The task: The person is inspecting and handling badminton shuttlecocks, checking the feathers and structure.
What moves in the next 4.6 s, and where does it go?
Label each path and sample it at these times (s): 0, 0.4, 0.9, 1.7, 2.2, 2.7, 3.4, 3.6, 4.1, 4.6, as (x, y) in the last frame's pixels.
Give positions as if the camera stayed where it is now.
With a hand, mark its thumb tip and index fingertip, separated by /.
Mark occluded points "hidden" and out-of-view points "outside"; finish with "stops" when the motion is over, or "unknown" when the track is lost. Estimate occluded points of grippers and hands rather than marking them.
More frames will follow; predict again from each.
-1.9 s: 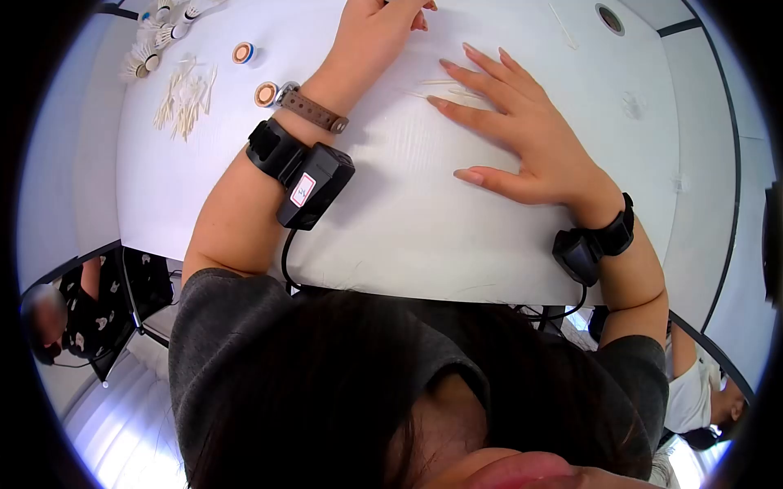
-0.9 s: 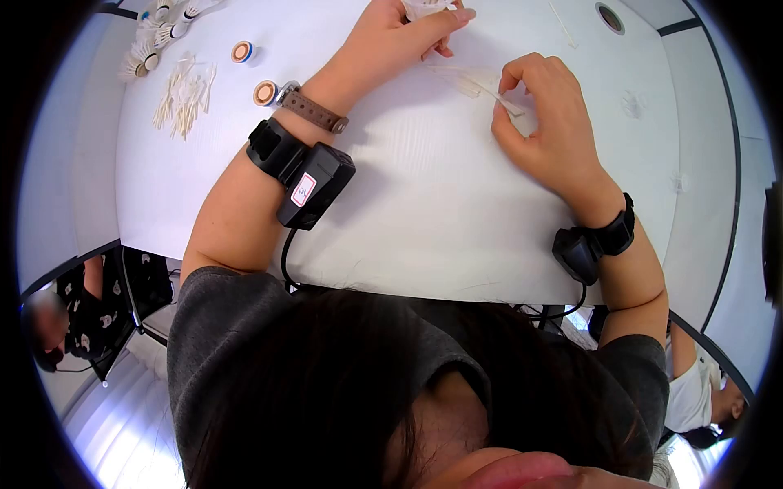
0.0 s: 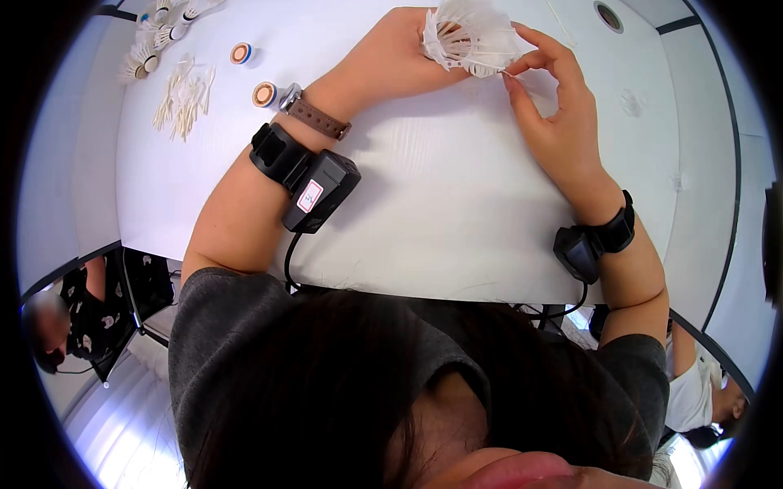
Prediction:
white feather shuttlecock: (465, 37) (462, 22) (451, 17) (473, 31) (483, 46) (489, 58) (481, 63) stops
single white feather: (502, 71) (518, 67) (510, 70) (523, 71) (528, 78) (531, 75) (514, 68) (515, 68) (509, 68) (511, 73)
left hand: (476, 69)/(485, 39) (481, 46)/(490, 33) (492, 36)/(488, 26) (465, 50)/(475, 18) (469, 58)/(476, 24) (468, 59)/(478, 27) (468, 69)/(493, 34) (467, 71)/(489, 34) (469, 77)/(491, 43) (463, 74)/(483, 42)
right hand: (518, 83)/(514, 31) (517, 86)/(518, 42) (522, 71)/(520, 67) (532, 68)/(550, 91) (524, 83)/(550, 112) (525, 79)/(553, 108) (512, 75)/(531, 98) (516, 76)/(532, 99) (511, 77)/(525, 97) (514, 77)/(521, 95)

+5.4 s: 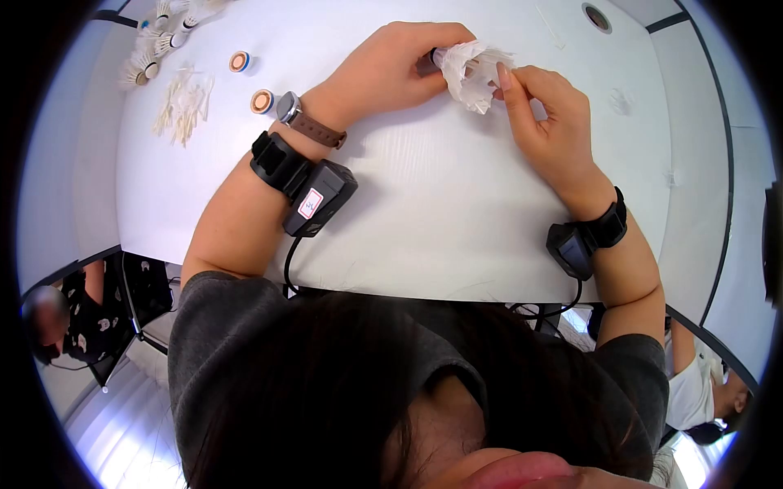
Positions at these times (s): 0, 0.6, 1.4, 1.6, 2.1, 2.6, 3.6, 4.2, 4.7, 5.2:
white feather shuttlecock: (471, 72) (435, 16) (405, 14) (423, 18) (436, 23) (444, 26) (453, 29) (460, 46) (457, 50) (448, 38)
single white feather: hidden (457, 65) (463, 53) (475, 52) (481, 56) (491, 55) (503, 62) (503, 66) (500, 66) (496, 64)
left hand: (454, 76)/(470, 51) (460, 38)/(458, 22) (434, 25)/(430, 12) (453, 35)/(450, 23) (455, 46)/(456, 34) (460, 55)/(465, 34) (465, 56)/(470, 40) (453, 77)/(464, 51) (464, 84)/(466, 61) (457, 74)/(467, 49)
right hand: (498, 76)/(503, 89) (482, 92)/(490, 82) (494, 89)/(477, 67) (509, 82)/(486, 64) (517, 76)/(495, 57) (515, 71)/(500, 52) (525, 63)/(510, 60) (519, 59)/(517, 74) (512, 59)/(512, 72) (515, 56)/(505, 71)

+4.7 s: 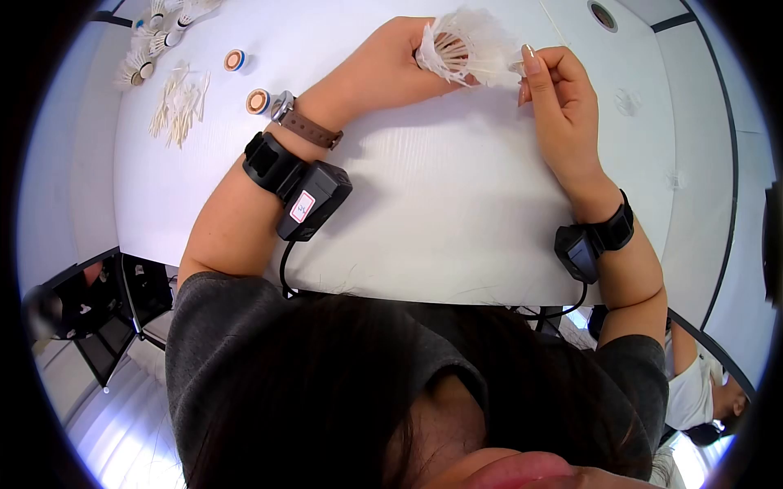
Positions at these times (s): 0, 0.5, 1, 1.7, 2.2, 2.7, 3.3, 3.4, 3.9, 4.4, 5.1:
white feather shuttlecock: (465, 48) (456, 35) (476, 84) (491, 126) (481, 97) (480, 92) (478, 79) (478, 79) (483, 93) (485, 105) (468, 46)
single white feather: (510, 66) (507, 65) (523, 65) (514, 74) (520, 68) (526, 60) (534, 63) (535, 64) (528, 62) (525, 68) (523, 58)
left hand: (472, 84)/(474, 60) (465, 73)/(475, 47) (461, 94)/(470, 76) (472, 118)/(502, 95) (462, 110)/(482, 75) (467, 99)/(472, 71) (467, 84)/(469, 65) (466, 86)/(468, 68) (467, 99)/(476, 69) (461, 97)/(478, 75) (462, 56)/(472, 22)
right hand: (523, 59)/(522, 72) (526, 57)/(515, 72) (516, 58)/(516, 77) (523, 59)/(524, 80) (531, 56)/(526, 75) (546, 52)/(524, 73) (578, 54)/(526, 63) (577, 54)/(526, 64) (548, 51)/(528, 74) stops

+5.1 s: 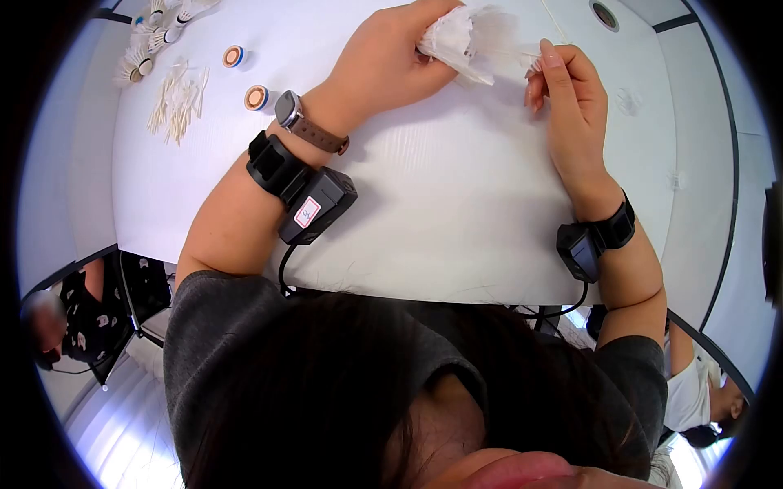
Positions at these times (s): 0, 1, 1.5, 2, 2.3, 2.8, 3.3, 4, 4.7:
white feather shuttlecock: (466, 43) (477, 50) (479, 52) (484, 59) (485, 61) (480, 66) (474, 65) (408, 9) (431, 4)
single white feather: (521, 55) (534, 63) (532, 65) (517, 72) (514, 75) (509, 70) (498, 68) hidden hidden
single white feather: hidden hidden hidden hidden hidden hidden hidden (424, 64) (448, 57)
left hand: (460, 53)/(470, 18) (464, 63)/(467, 41) (465, 63)/(468, 42) (467, 76)/(479, 43) (465, 77)/(481, 43) (454, 68)/(474, 38) (451, 66)/(473, 38) (418, 13)/outside (448, 25)/outside
right hand: (546, 52)/(532, 71) (553, 65)/(556, 73) (551, 73)/(563, 89) (526, 78)/(528, 88) (521, 82)/(514, 89) (513, 77)/(502, 90) (502, 76)/(491, 80) (473, 142)/(469, 109) (465, 145)/(458, 86)

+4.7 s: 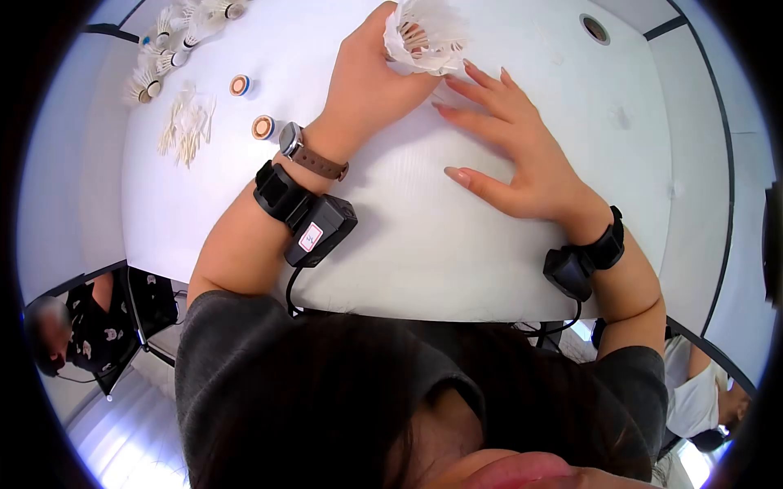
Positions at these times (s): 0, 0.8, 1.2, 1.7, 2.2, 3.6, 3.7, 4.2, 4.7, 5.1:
white feather shuttlecock: (423, 35) (427, 29) (427, 30) (423, 29) (409, 18) (462, 82) (459, 83) (465, 95) stops
single white feather: (440, 88) (454, 61) (451, 64) (458, 64) (481, 67) (507, 70) (505, 76) (507, 77) (512, 74) (514, 71)
left hand: (440, 56)/(437, 17) (436, 45)/(437, 3) (435, 51)/(432, 20) (430, 50)/(426, 23) (434, 41)/(432, 33) (460, 94)/(457, 72) (461, 95)/(458, 73) (461, 102)/(459, 79) (457, 94)/(455, 75) (457, 96)/(455, 78)
right hand: (460, 172)/(452, 115) (468, 143)/(467, 81) (469, 153)/(463, 83) (480, 131)/(467, 101) (514, 97)/(496, 87) (516, 82)/(512, 69) (514, 82)/(515, 76) (516, 84)/(509, 87) (533, 73)/(517, 77) (531, 74)/(523, 68)

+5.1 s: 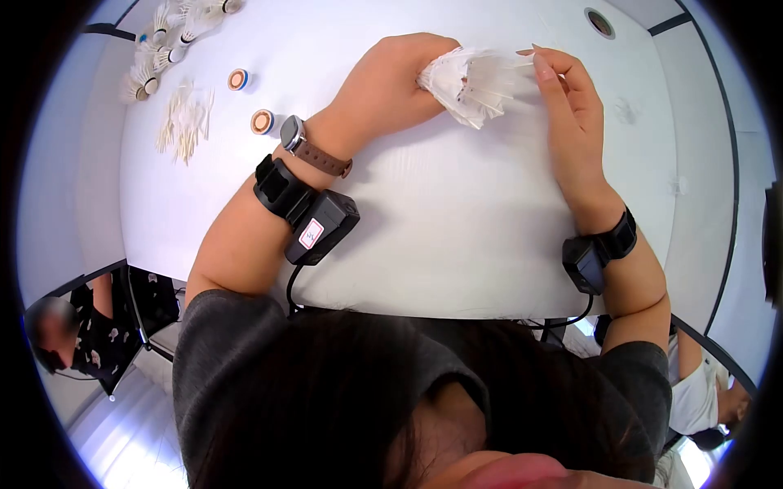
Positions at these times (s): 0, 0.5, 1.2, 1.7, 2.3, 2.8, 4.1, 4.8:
white feather shuttlecock: (466, 84) (465, 92) (468, 88) (456, 42) (469, 49) (475, 61) stops
single white feather: (520, 64) (515, 71) (519, 74) (540, 65) (536, 73) (537, 81) (530, 79) (540, 82)
left hand: (461, 88)/(460, 70) (456, 95)/(462, 75) (462, 94)/(465, 76) (445, 66)/(453, 27) (451, 74)/(462, 33) (455, 79)/(465, 49) (455, 84)/(468, 57) (453, 81)/(466, 57)
right hand: (537, 66)/(529, 60) (531, 70)/(519, 69) (541, 69)/(529, 81) (571, 66)/(555, 73) (552, 84)/(549, 82) (561, 89)/(548, 80) (553, 87)/(551, 75) (567, 90)/(564, 77)

